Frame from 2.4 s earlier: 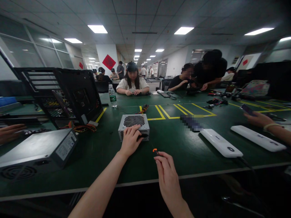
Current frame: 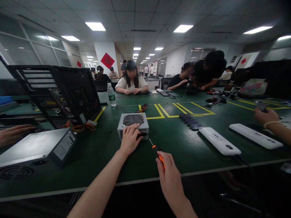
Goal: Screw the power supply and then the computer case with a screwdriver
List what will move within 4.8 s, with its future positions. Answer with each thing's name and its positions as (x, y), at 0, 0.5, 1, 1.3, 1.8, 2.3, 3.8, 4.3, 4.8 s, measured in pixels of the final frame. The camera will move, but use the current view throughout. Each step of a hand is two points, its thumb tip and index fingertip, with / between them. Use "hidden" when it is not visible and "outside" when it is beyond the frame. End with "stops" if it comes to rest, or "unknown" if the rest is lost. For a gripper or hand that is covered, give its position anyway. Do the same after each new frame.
orange and black screwdriver: (156, 151) (155, 152) (155, 153) (155, 153) (157, 151) (157, 152) (157, 152) (149, 156) (150, 157)
right hand: (159, 160)/(157, 153) (157, 160)/(155, 152) (156, 162)/(154, 155) (155, 162)/(155, 154) (159, 160)/(156, 154) (159, 161)/(157, 153) (158, 153)/(159, 153) (151, 158)/(150, 158) (152, 158)/(151, 158)

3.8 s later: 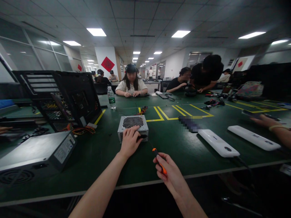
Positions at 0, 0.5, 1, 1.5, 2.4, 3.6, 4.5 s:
orange and black screwdriver: (156, 154) (149, 159) (149, 160) (151, 157) (154, 156) (154, 154) (155, 150)
right hand: (157, 156)/(159, 155) (151, 160)/(150, 160) (151, 161)/(150, 161) (152, 158)/(151, 158) (157, 156)/(153, 155) (157, 162)/(151, 157) (156, 160)/(153, 153)

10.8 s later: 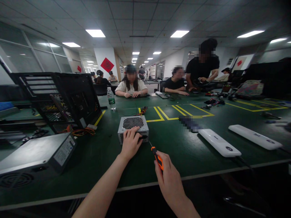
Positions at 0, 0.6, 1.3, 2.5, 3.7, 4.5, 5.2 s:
right hand: (158, 162)/(155, 153) (158, 162)/(156, 154) (159, 161)/(159, 154) (157, 158)/(156, 150) (158, 158)/(158, 149) (156, 161)/(154, 152) (160, 155)/(162, 146)

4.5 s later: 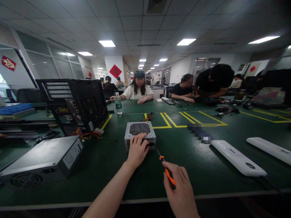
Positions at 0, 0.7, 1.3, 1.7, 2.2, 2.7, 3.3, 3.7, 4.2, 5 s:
orange and black screwdriver: (164, 163) (167, 161) (166, 162) (165, 163) (166, 165) (165, 163) (161, 166) stops
right hand: (165, 174)/(163, 163) (170, 168)/(172, 158) (169, 170)/(167, 159) (168, 174)/(163, 163) (166, 172)/(165, 164) (167, 170)/(165, 161) (161, 168)/(161, 168) (162, 167)/(163, 168) (162, 167)/(157, 165) (162, 167)/(156, 165)

